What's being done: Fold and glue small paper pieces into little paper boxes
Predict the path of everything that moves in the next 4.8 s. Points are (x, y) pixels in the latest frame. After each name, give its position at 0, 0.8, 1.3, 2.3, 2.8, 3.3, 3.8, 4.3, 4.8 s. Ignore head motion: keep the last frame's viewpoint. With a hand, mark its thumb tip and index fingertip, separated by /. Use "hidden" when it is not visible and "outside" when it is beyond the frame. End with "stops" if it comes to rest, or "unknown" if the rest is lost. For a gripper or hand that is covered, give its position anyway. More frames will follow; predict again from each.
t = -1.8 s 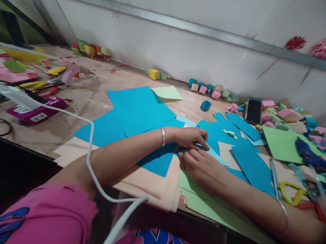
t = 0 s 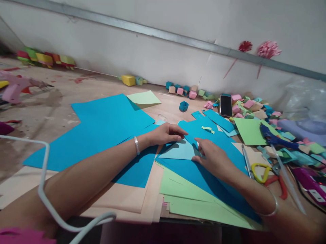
light blue paper square: (179, 150) (192, 135) (197, 139) (200, 145) (197, 147) (197, 166) (203, 149) (198, 149) (196, 140)
left hand: (183, 139)/(189, 136) (182, 128)/(186, 126) (189, 136)/(185, 131) (186, 137)/(190, 136) (194, 146)/(190, 142) (201, 150)/(195, 149) (195, 140)/(189, 142) (193, 141)/(193, 141) (185, 130)/(184, 129)
right hand: (194, 156)/(194, 140) (206, 139)/(205, 142) (212, 136)/(208, 136) (208, 142)/(205, 141) (211, 132)/(202, 132) (204, 147)/(201, 146) (205, 142)/(205, 147) (205, 146)/(204, 149) (209, 140)/(208, 143)

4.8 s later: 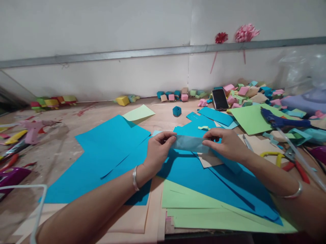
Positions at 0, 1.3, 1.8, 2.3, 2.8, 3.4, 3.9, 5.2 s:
left hand: (177, 137)/(177, 136) (173, 148)/(175, 153) (175, 148)/(177, 152) (177, 158)/(176, 162) (188, 156)/(183, 156) (182, 153)/(183, 151) (182, 155)/(189, 152) (186, 155)/(184, 147)
right hand: (203, 141)/(204, 144) (208, 147)/(209, 152) (204, 148)/(207, 152) (207, 156)/(208, 160) (207, 157)/(208, 162) (207, 158)/(208, 163) (202, 159)/(200, 160) (202, 151)/(192, 144)

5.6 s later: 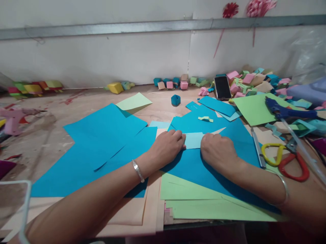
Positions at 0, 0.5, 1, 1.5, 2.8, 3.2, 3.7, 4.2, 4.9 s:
light blue paper square: (192, 140) (187, 141) (189, 141) (190, 139) (186, 139) (184, 128) (185, 140) (191, 143) (188, 133)
left hand: (185, 146)/(183, 139) (182, 146)/(173, 143) (192, 161)/(187, 135) (193, 163)/(185, 136) (191, 152)/(180, 123) (183, 134)/(188, 124) (193, 145)/(186, 142) (185, 140)/(185, 137) (178, 127)/(182, 129)
right hand: (209, 140)/(204, 138) (208, 143)/(193, 132) (205, 143)/(191, 132) (211, 141)/(208, 139) (199, 137)/(196, 135) (197, 136)/(199, 139) (190, 149)/(194, 140) (195, 140)/(193, 137) (206, 137)/(197, 116)

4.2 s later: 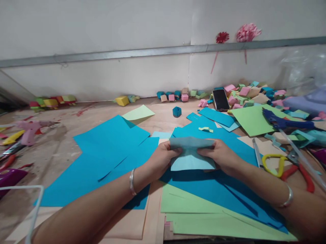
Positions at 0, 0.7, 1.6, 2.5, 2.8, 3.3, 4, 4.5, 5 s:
light blue paper square: (192, 153) (189, 144) (194, 148) (189, 149) (189, 154) (190, 152) (191, 154) (194, 154) (200, 154)
left hand: (186, 150)/(186, 147) (179, 138)/(183, 140) (184, 146)/(184, 142) (183, 145)/(181, 144) (184, 145)/(183, 148) (179, 144)/(179, 147) (177, 147)/(179, 149) (185, 155)/(186, 158) (195, 157)/(198, 153)
right hand: (196, 151)/(194, 147) (205, 147)/(196, 128) (194, 157)/(192, 138) (199, 144)/(201, 149) (198, 147)/(199, 152) (202, 144)/(205, 150) (204, 145)/(209, 150) (204, 145)/(209, 149) (205, 144)/(208, 144)

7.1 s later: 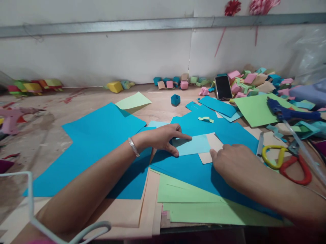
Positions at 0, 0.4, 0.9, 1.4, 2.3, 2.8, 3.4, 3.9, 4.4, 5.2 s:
light blue paper square: (193, 145) (192, 145) (192, 147) (197, 129) (185, 140) (186, 137) (188, 135) stops
left hand: (178, 156)/(193, 139) (180, 157)/(192, 137) (185, 139)/(185, 133) (189, 126)/(187, 111) (188, 144)/(186, 132) (187, 149)/(188, 131) (184, 148)/(189, 130) (184, 148)/(189, 130) (187, 143)/(190, 130) (189, 147)/(189, 130)
right hand: (220, 159)/(215, 162) (213, 152)/(208, 154) (204, 135)/(203, 139) (206, 125)/(210, 128) (197, 155)/(199, 159) (199, 146)/(205, 150) stops

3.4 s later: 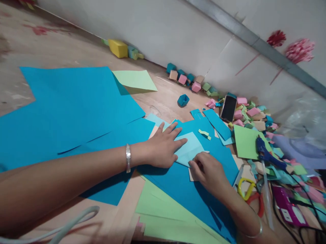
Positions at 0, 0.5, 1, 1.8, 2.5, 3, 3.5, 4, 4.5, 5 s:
light blue paper square: (190, 149) (190, 147) (191, 146) (190, 146) (192, 146) (192, 150) (189, 153) (179, 154) stops
small peach paper square: (194, 174) (194, 174) (194, 174) (194, 174) (194, 174) (194, 174) (194, 174) (203, 167) (208, 147) (208, 147)
left hand: (177, 158)/(188, 141) (177, 158)/(188, 140) (182, 155)/(188, 140) (182, 159)/(187, 141) (183, 161)/(194, 141) (181, 162)/(193, 140) (173, 156)/(186, 127) (164, 149)/(175, 118) (160, 148)/(174, 119) (163, 148)/(182, 122)
right hand: (191, 161)/(196, 168) (192, 162)/(197, 169) (191, 161)/(196, 169) (192, 161)/(197, 168) (190, 164)/(185, 163) (203, 176)/(198, 176) (209, 168)/(208, 175) (207, 161)/(202, 147) (209, 149)/(205, 149) (192, 173)/(186, 174)

